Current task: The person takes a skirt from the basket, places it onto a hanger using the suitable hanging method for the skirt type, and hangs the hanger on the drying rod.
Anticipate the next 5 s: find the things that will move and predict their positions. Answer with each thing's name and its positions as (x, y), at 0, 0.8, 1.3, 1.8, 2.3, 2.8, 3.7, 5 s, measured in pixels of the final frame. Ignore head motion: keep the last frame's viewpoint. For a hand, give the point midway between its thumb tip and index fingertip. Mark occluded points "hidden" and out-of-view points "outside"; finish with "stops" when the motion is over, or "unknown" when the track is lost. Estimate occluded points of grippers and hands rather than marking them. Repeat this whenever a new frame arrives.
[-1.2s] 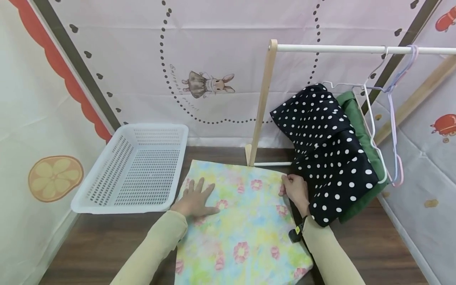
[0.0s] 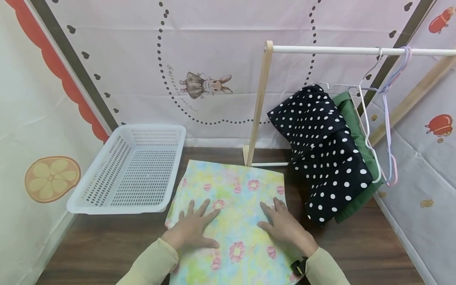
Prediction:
pink wire hanger: (390, 127) (390, 127) (390, 127) (390, 127) (390, 127) (390, 127) (386, 123) (420, 108)
right hand: (252, 209) (248, 211) (252, 222) (292, 206) (353, 167) (399, 131) (369, 143) (398, 153)

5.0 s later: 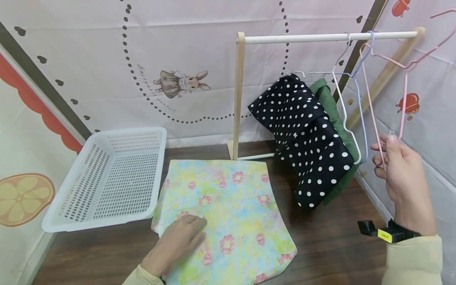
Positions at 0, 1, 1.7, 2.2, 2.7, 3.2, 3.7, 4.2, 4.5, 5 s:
pink wire hanger: (388, 91) (425, 121) (310, 138) (286, 156) (279, 174) (278, 182) (280, 185) (287, 192) (287, 196) (283, 197)
left hand: (197, 227) (197, 226) (198, 227) (201, 230) (212, 235) (242, 249) (265, 260) (267, 251) (265, 237) (266, 251)
right hand: (372, 136) (380, 181) (296, 193) (279, 197) (280, 215) (280, 227) (284, 236) (290, 253) (290, 262) (286, 268)

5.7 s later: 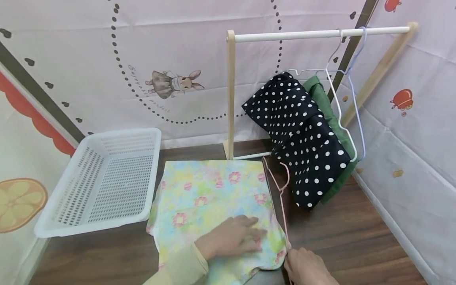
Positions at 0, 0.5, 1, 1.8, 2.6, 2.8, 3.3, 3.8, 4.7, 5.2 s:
pink wire hanger: (278, 198) (280, 200) (279, 199) (278, 200) (271, 201) (271, 201) (271, 201) (269, 196) (262, 202) (261, 203)
left hand: (255, 237) (239, 179) (239, 163) (241, 166) (243, 164) (243, 163) (215, 191) (190, 207) stops
right hand: (281, 266) (282, 266) (282, 266) (277, 265) (276, 262) (275, 263) (273, 263) (272, 257) (268, 259) unknown

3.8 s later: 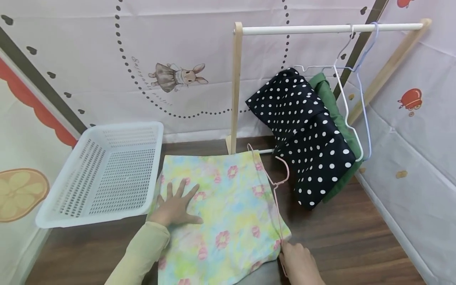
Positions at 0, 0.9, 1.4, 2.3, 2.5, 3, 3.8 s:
pink wire hanger: (271, 194) (263, 200) (263, 200) (261, 201) (263, 201) (262, 201) (256, 200)

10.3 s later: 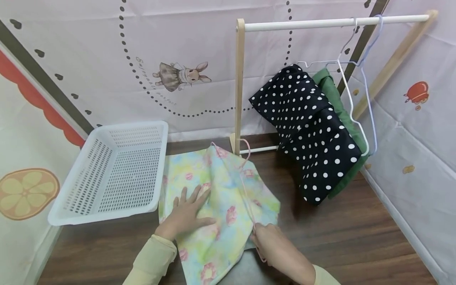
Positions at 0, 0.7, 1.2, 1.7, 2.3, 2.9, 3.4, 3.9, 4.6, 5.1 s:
pink wire hanger: (239, 184) (238, 196) (233, 196) (231, 196) (230, 194) (233, 190) (233, 189) (233, 190) (234, 190) (246, 168)
right hand: (246, 241) (246, 247) (244, 247) (241, 252) (246, 245) (249, 246) (242, 241) unknown

